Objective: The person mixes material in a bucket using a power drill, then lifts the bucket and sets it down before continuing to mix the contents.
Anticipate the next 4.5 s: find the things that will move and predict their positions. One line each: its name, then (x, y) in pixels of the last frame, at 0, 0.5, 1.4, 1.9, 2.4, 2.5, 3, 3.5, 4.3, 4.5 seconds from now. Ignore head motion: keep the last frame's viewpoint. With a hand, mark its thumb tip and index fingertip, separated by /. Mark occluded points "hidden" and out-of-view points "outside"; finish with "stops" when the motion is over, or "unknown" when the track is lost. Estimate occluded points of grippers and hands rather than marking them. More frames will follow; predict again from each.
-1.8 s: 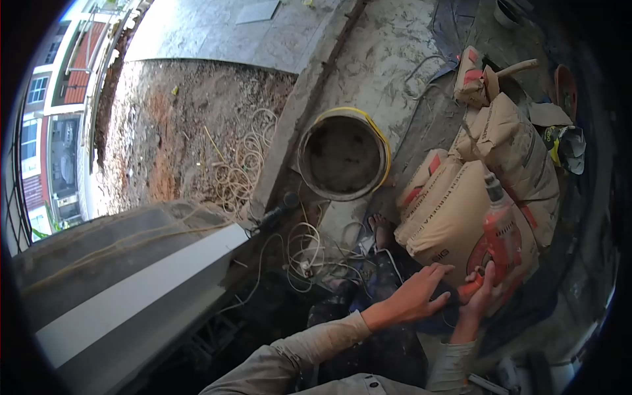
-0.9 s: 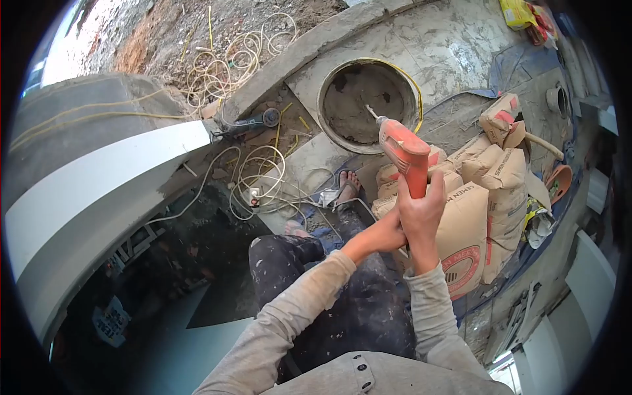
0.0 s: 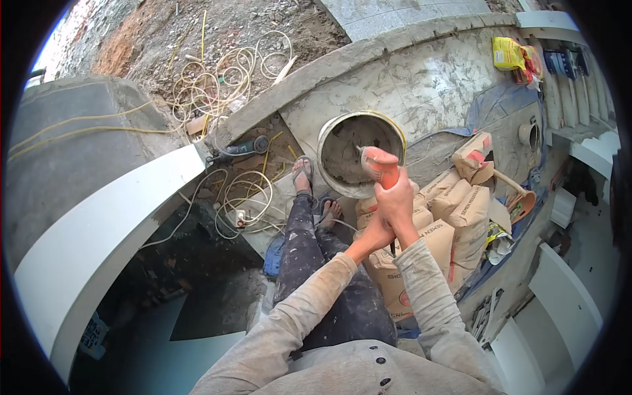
orange power drill with mixing paddle: (380, 166) (372, 173) (365, 161) (361, 150) (366, 167) (367, 168) (341, 179) (348, 173) (351, 171) (355, 172)
left hand: (406, 225)/(403, 205) (394, 227)/(392, 209) (392, 207)/(390, 194) (382, 188)/(377, 176) (373, 209)/(370, 201) (374, 208)/(370, 199) (385, 182)/(376, 183) (383, 201)/(377, 196) (388, 200)/(382, 193) (384, 211)/(380, 203)
right hand: (380, 182)/(392, 167) (369, 191)/(384, 176) (366, 173)/(379, 160) (357, 164)/(371, 158) (361, 181)/(373, 175) (362, 182)/(374, 176) (352, 191)/(344, 173) (361, 190)/(359, 167) (360, 188)/(365, 167) (360, 188)/(368, 166)

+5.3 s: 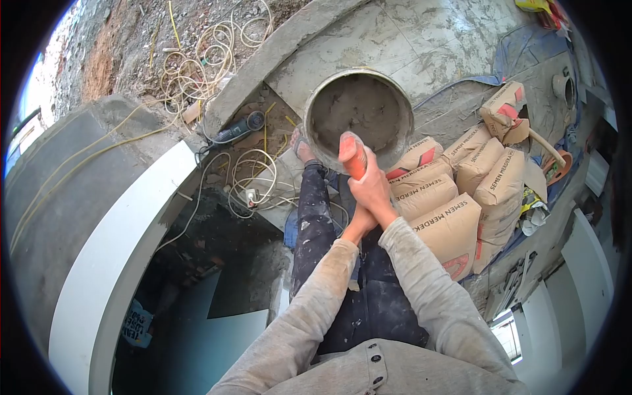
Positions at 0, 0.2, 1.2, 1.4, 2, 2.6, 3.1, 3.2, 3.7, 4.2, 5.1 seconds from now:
orange power drill with mixing paddle: (352, 152) (352, 152) (345, 157) (336, 157) (371, 157) (383, 171) (398, 194) (407, 205) (401, 185) (380, 159) (366, 162)
left hand: (387, 199)/(384, 183) (390, 200)/(385, 182) (386, 201)/(383, 185) (386, 196)/(382, 181) (378, 219)/(372, 192) (383, 230)/(373, 214) (389, 265)/(382, 246) (392, 279)/(386, 260) (381, 253)/(382, 233) (370, 206)/(361, 194) (301, 108)/(299, 95)
right hand: (352, 178)/(366, 145) (354, 177)/(367, 143) (351, 182)/(360, 148) (346, 182)/(349, 149) (363, 181)/(381, 159) (372, 194)/(388, 178) (385, 229)/(403, 203) (391, 242)/(411, 214) (386, 207)/(402, 193) (368, 171)/(376, 165) (356, 196)/(364, 184)

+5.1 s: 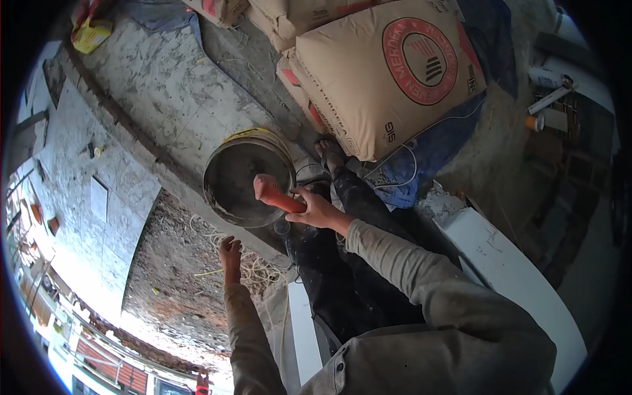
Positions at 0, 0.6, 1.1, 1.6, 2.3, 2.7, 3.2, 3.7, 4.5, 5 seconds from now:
orange power drill with mixing paddle: (271, 192) (270, 194) (270, 197) (262, 198) (256, 194) (257, 195) (296, 226) (374, 247) (428, 205) (438, 204)
white mortar bucket with yellow handle: (249, 179) (249, 179) (249, 177) (251, 177) (249, 179) (251, 178) (283, 197) (361, 216) (433, 175) (436, 171)
left hand: (237, 240)/(233, 235) (203, 221)/(200, 225) (203, 207)/(211, 199) (204, 194)/(214, 190) (203, 188)/(212, 183) (208, 186)/(216, 181) (229, 184)/(239, 181) (327, 179)/(329, 183) (446, 140)/(438, 145) (434, 130)/(425, 138)
right hand: (286, 218)/(292, 190) (297, 158)/(300, 158) (272, 157)/(287, 152) (284, 156)/(288, 171) (292, 159)/(286, 162) (292, 157)/(284, 163) (330, 204)/(320, 203) (388, 237)/(382, 231) (430, 203)/(425, 195) (437, 209)/(432, 201)

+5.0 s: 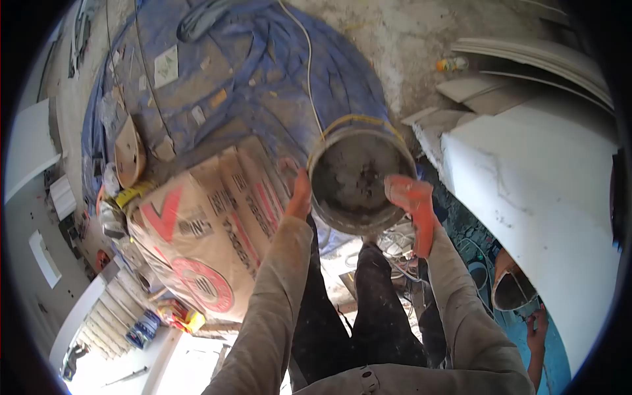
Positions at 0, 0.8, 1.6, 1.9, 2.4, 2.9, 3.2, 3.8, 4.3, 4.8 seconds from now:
orange power drill with mixing paddle: (410, 196) (401, 195) (367, 207) (372, 200) (363, 202) (345, 183) (350, 186) (308, 189) (286, 153) (279, 150)
white mortar bucket with yellow handle: (361, 178) (359, 176) (359, 176) (359, 176) (359, 176) (354, 171) (355, 172) (321, 174) (296, 150) (297, 148)
left hand: (301, 164)/(318, 165) (196, 103)/(198, 106) (298, 148)/(293, 151) (311, 160)/(305, 161) (345, 129)/(338, 126) (399, 128)/(386, 130) (398, 132)/(388, 137) (348, 110)/(338, 120) (300, 86)/(297, 96) (298, 93)/(293, 103)
right hand: (421, 190)/(405, 194) (394, 207)/(391, 217) (350, 219)/(358, 225) (361, 201)/(373, 214) (357, 218)/(359, 221) (348, 226)/(335, 211) (331, 225)/(323, 208) (303, 237)/(292, 223) (298, 209)/(285, 202) (292, 195)/(283, 190)

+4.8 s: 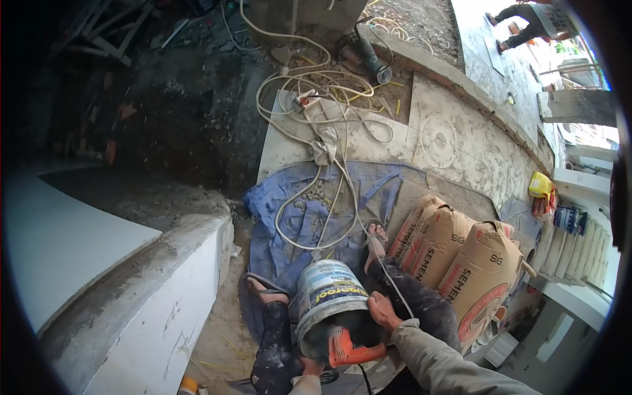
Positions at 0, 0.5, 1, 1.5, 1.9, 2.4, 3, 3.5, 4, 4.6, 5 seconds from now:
white mortar bucket with yellow handle: (336, 311) (332, 311) (338, 300) (340, 292) (336, 295) (340, 297) (342, 296) (345, 302) (346, 301) (349, 302) (353, 321)
white extension cable: (328, 219) (328, 219) (324, 232) (321, 240) (304, 249) (307, 251) (267, 251) (301, 221) stops
left hand: (305, 344)/(313, 332) (291, 336)/(298, 337) (286, 301)/(285, 303) (321, 255)/(314, 251) (285, 259)/(281, 255) (304, 263)/(299, 265) (262, 264)/(259, 261) (303, 315)/(302, 310) (299, 362)/(299, 350) (259, 379)/(258, 366) (298, 376)/(296, 367)
right hand: (368, 298)/(371, 300) (346, 296)/(349, 289) (305, 315)/(308, 304) (323, 310)/(326, 303) (321, 303)/(326, 294) (322, 307)/(327, 297) (324, 306)/(327, 298) (341, 327)/(346, 307) (320, 303)/(343, 294) (320, 301)/(335, 293) (338, 355)/(343, 343)

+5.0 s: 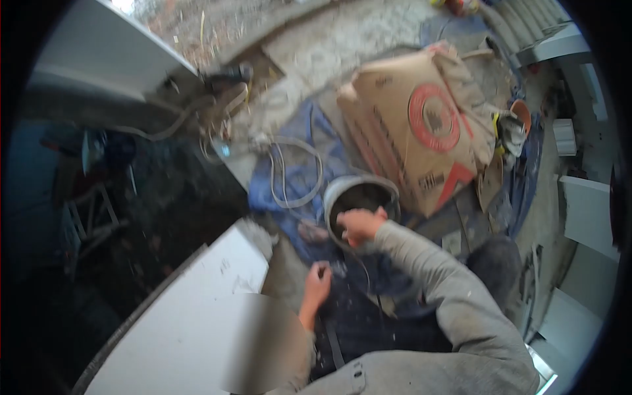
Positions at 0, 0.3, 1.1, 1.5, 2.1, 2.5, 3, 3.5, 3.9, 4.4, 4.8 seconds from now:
orange power drill with mixing paddle: (353, 225) (359, 230) (358, 233) (358, 233) (364, 232) (365, 234) (365, 234) (366, 237) stops
left hand: (329, 269)/(327, 265) (339, 261)/(337, 258) (353, 224)/(357, 228) (361, 220)/(366, 227) (363, 221)/(370, 224) (366, 227)/(373, 230) (362, 225)/(371, 227) (366, 229)/(372, 233) (365, 231)/(371, 233) (369, 235)/(369, 244) (368, 234)/(366, 248)
right hand: (347, 237)/(347, 228) (382, 231)/(379, 221) (372, 239)/(372, 231) (371, 236)/(372, 231) (375, 231)/(375, 227) (378, 236)/(378, 232) (378, 234)/(378, 231) (379, 238)/(380, 235) (378, 239)/(378, 235) (378, 246)/(378, 240) (378, 247)/(379, 241)

